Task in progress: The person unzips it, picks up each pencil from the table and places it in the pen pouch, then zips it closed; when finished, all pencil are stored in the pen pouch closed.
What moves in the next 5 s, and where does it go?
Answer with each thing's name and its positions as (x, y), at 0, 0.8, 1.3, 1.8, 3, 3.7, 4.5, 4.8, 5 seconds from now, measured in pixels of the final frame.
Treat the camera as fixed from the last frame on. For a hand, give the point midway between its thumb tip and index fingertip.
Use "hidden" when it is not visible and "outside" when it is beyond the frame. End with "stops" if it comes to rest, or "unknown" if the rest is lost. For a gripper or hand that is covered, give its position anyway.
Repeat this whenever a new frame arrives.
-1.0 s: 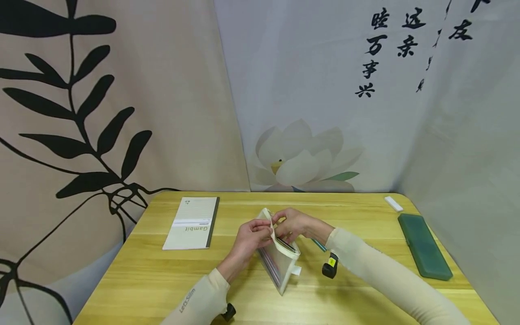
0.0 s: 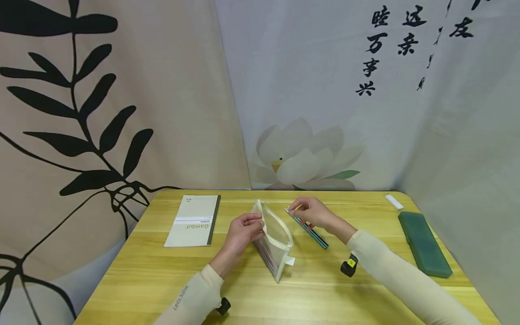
right hand: (286, 212) (299, 214) (300, 218) (299, 218) (302, 220) (302, 221) (301, 219) (298, 214) (292, 212)

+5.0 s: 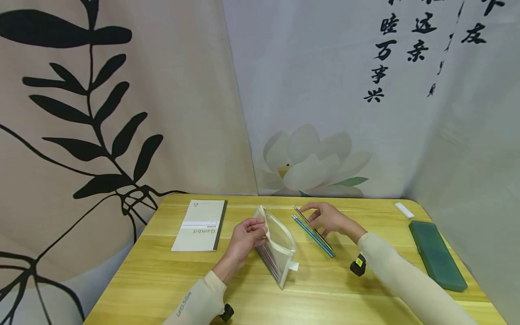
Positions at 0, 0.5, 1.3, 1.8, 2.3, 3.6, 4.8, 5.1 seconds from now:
dark pencil: (313, 228) (298, 231) (289, 235) (290, 237) (290, 234) hidden hidden hidden
right hand: (299, 218) (284, 223) (271, 227) (273, 229) (275, 226) (303, 219) (305, 228) (305, 227)

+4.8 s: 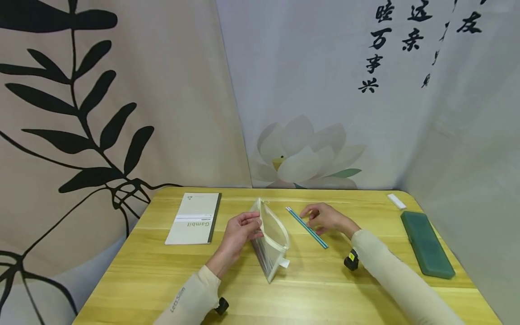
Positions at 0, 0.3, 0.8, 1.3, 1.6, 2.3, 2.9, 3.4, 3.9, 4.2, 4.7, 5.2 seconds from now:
blue pencil: (308, 227) (308, 227) (312, 225) (313, 223) (313, 222) (314, 225) (315, 226) (317, 225) (307, 221) (295, 226) (286, 230) (281, 235)
right hand: (299, 221) (299, 220) (302, 217) (302, 217) (302, 217) (301, 219) (302, 216) (303, 215) (294, 208) (282, 215) (271, 220) (266, 219)

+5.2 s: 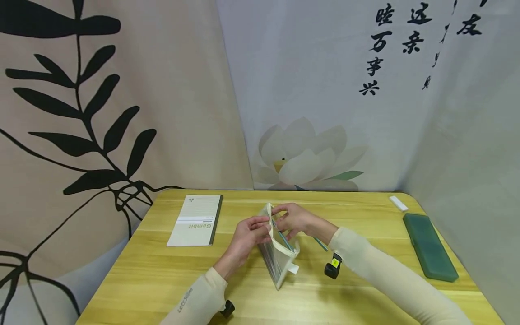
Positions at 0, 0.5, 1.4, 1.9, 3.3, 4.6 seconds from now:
blue pencil: (319, 243) (319, 243) (319, 243) (319, 243) (306, 228) (306, 230)
right hand: (267, 221) (270, 222) (295, 211) (299, 218) (297, 222) (297, 223)

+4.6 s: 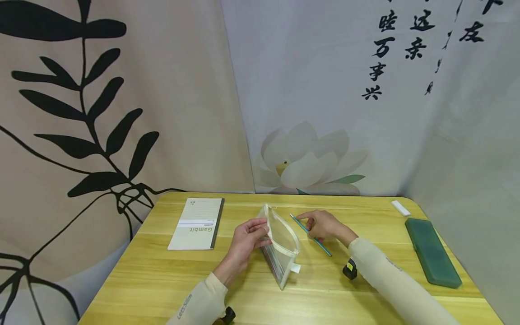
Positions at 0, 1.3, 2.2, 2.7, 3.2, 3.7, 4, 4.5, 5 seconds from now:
blue pencil: (311, 235) (309, 235) (292, 236) (290, 239) (284, 245) (285, 244) (283, 247) hidden hidden
right hand: (299, 227) (295, 223) (276, 225) (274, 226) (271, 232) (272, 232) (273, 234) (281, 226) (287, 217)

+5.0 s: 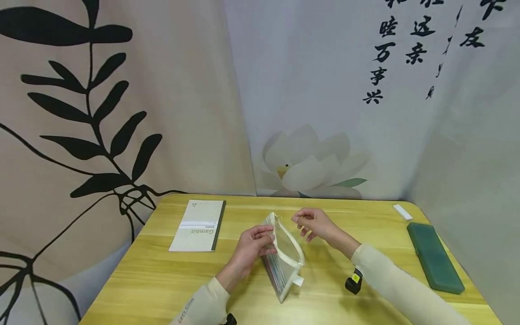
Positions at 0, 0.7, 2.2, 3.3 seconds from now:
translucent zippered pen pouch: (283, 260) (283, 261) (280, 260) (281, 232)
left hand: (269, 232) (270, 233) (266, 212) (253, 203)
right hand: (288, 220) (277, 218) (276, 218) (300, 219)

